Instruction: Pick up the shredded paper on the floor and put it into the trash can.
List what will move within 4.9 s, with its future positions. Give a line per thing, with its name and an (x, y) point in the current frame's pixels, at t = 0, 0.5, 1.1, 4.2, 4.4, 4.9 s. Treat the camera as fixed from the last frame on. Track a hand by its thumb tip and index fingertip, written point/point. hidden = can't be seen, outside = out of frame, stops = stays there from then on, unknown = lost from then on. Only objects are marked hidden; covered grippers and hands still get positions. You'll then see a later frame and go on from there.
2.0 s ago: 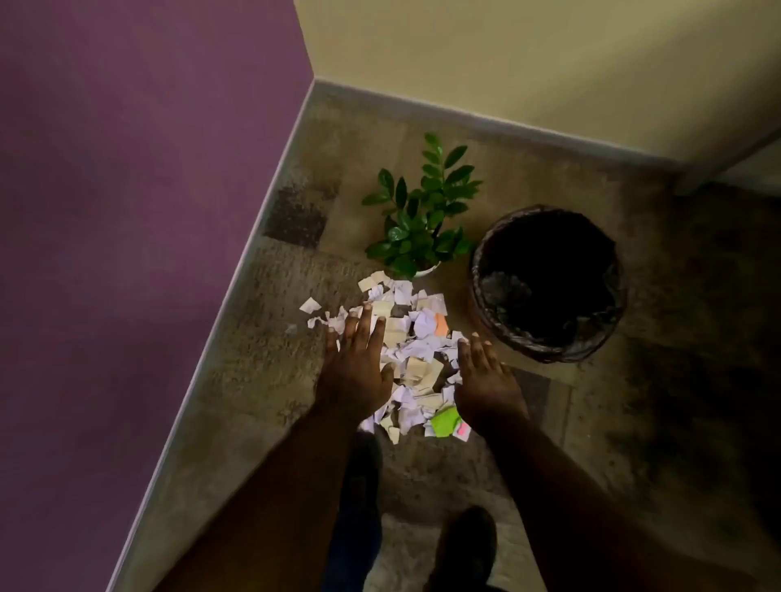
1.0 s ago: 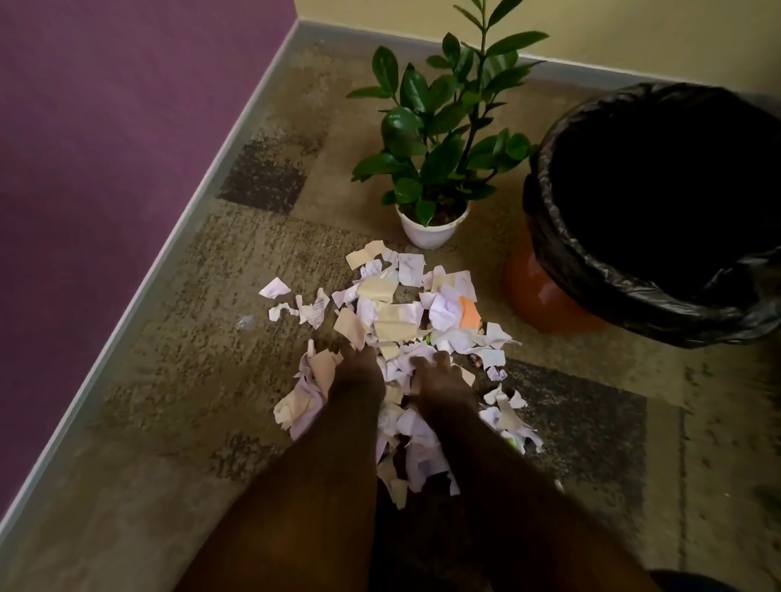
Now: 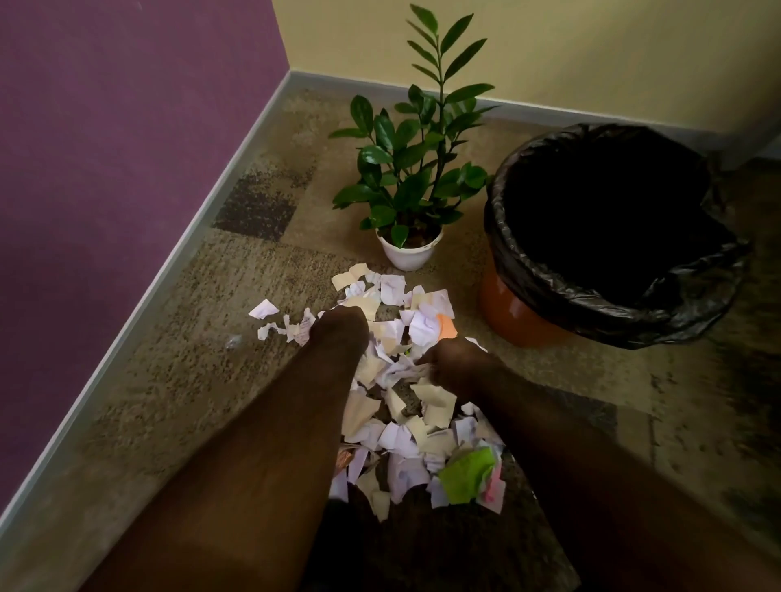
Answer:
bunch of white and beige paper scraps: (409, 369) (396, 380) (548, 246) hidden hidden hidden
bunch of white paper scraps: hidden hidden hidden (461, 403) (459, 401) (447, 382)
left hand: (355, 334)/(349, 323) (344, 331)/(343, 316) (436, 160)/(426, 145) unknown
right hand: (435, 373)/(417, 364) (428, 385)/(417, 367) (572, 260)/(566, 245) (450, 434)/(449, 427) (455, 427)/(453, 422) (452, 371)/(438, 364)

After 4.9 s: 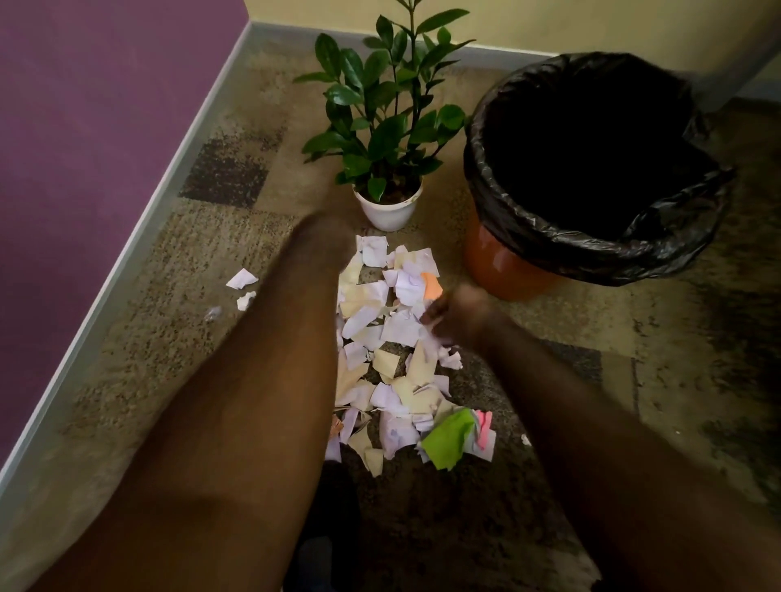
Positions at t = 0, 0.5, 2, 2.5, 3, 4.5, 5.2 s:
bunch of white paper scraps: (433, 334) (585, 163) hidden hidden hidden hidden hidden
bunch of green and white paper scraps: (450, 438) (450, 438) (450, 438) (434, 448) (430, 432) (622, 147) (613, 194)
small bunch of white paper scraps: hidden hidden hidden hidden hidden (469, 137) (560, 147)
right hand: (438, 323)/(423, 317) (589, 162)/(592, 140) (564, 188)/(539, 168) (436, 413)/(444, 378) (427, 441)/(434, 400) (615, 142)/(624, 127) (600, 184)/(629, 161)

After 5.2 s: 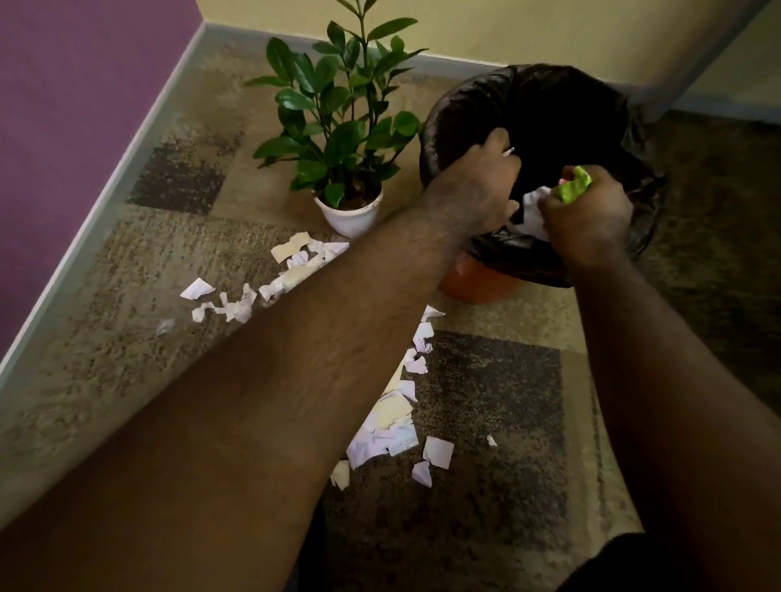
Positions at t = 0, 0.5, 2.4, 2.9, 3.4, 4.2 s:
bunch of green and white paper scraps: (555, 198) (504, 213) hidden hidden hidden hidden
bunch of cream paper scraps: hidden hidden hidden hidden (330, 134) (516, 134)
bunch of white paper scraps: hidden hidden (342, 402) (366, 393) (436, 248) (550, 209)
left hand: (520, 199)/(512, 169) (473, 174)/(491, 149) unknown
right hand: (548, 189)/(574, 167) (513, 188)/(574, 140) (351, 405)/(348, 377) (362, 386)/(355, 385) (434, 229)/(427, 220) (544, 200)/(558, 172)

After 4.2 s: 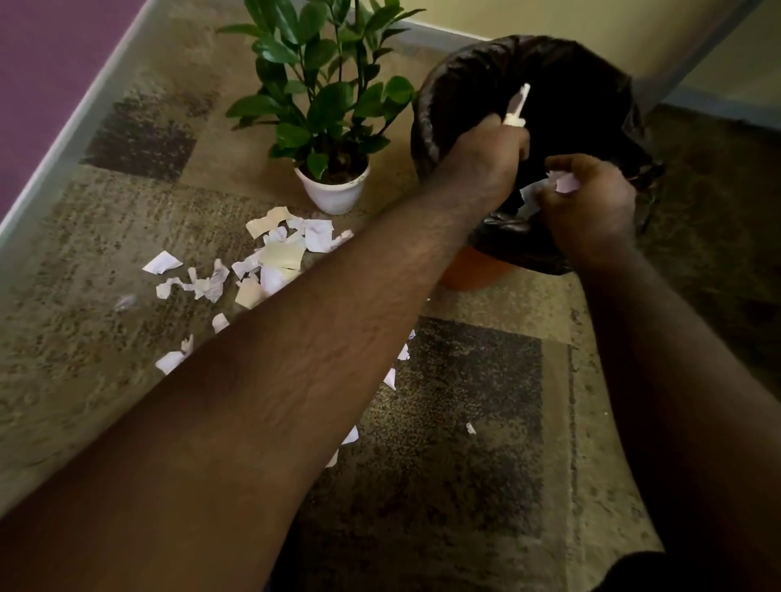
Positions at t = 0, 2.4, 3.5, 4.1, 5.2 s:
gold foil wrapper with pink and white scraps: hidden (284, 394) (506, 57) (512, 181) (488, 195)
bunch of crumpled white paper scraps: hidden (310, 407) (593, 121) (563, 167) hidden
left hand: (502, 155)/(516, 147) (273, 398)/(271, 398) (457, 65)/(482, 42) (483, 174)/(504, 154) (415, 150)/(457, 117)
right hand: (543, 181)/(557, 152) (322, 404)/(311, 392) (576, 127)/(580, 120) (571, 168)/(572, 164) (509, 190)/(485, 175)

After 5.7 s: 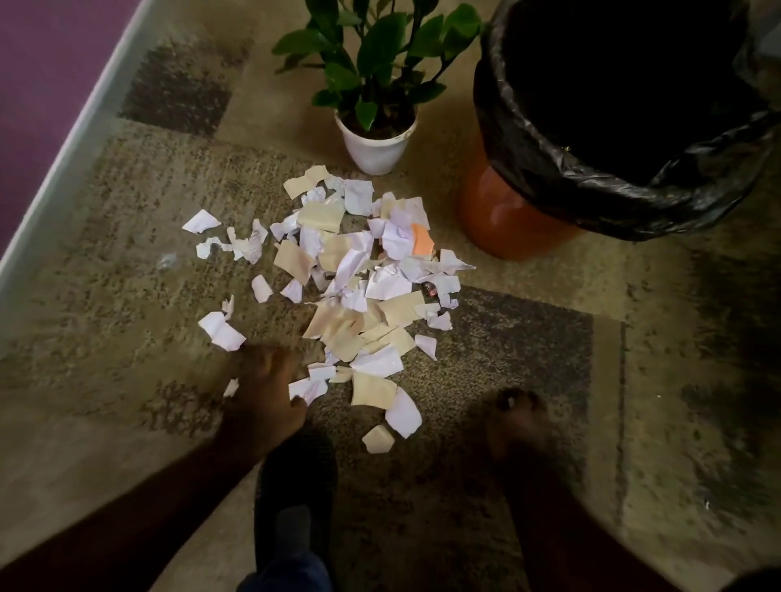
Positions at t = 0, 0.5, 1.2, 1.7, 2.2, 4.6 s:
small bunch of white paper scraps: (311, 385) (317, 382) (345, 393) (342, 383) (398, 253) hidden
bunch of beige and white paper scraps: (386, 400) (386, 400) (370, 392) (371, 389) (446, 282) hidden
left hand: (292, 404)/(295, 363) (311, 404)/(305, 374) (354, 415)/(352, 378) (350, 383)/(353, 384) (406, 273)/(417, 259) (234, 404)/(227, 391)

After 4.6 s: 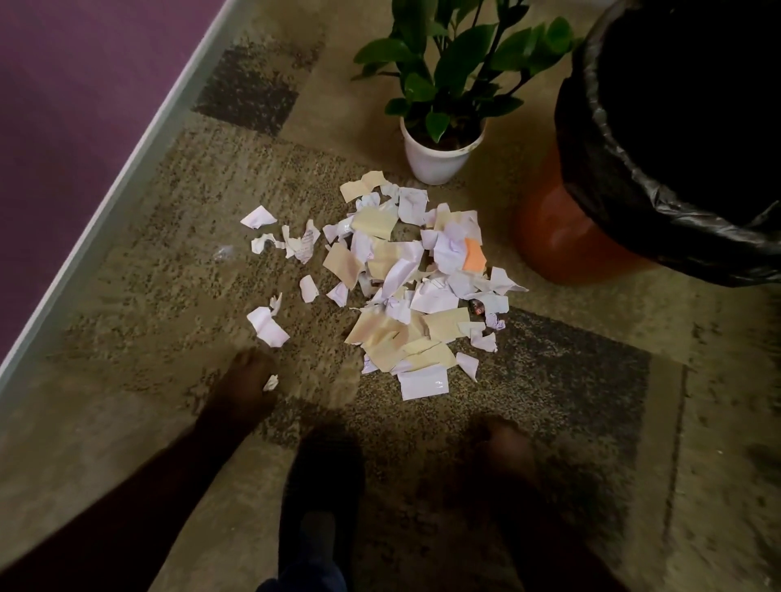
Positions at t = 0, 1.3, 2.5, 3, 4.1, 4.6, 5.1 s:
bunch of beige paper scraps: (384, 342) (385, 347) (511, 81) (728, 105) hidden hidden hidden
bunch of flat white paper scraps: (423, 382) (408, 379) (680, 80) (738, 151) hidden hidden hidden
small bunch of tan paper scraps: hidden hidden (379, 355) (379, 355) (379, 355) (391, 341) (402, 329)
small bunch of white paper bits: hidden (488, 334) (488, 334) (488, 334) (488, 334) (477, 326) (468, 319)
left hand: (274, 400)/(267, 385) (367, 362)/(378, 344) (545, 96)/(553, 55) (722, 126)/(761, 68) (396, 309)/(391, 261) (408, 397)/(408, 333) (390, 348)/(392, 339)
right hand: (477, 436)/(480, 425) (426, 375)/(420, 349) (688, 76)/(717, 63) (747, 145)/(754, 132) (477, 301)/(480, 250) (467, 345)/(472, 286) (475, 334)/(465, 312)

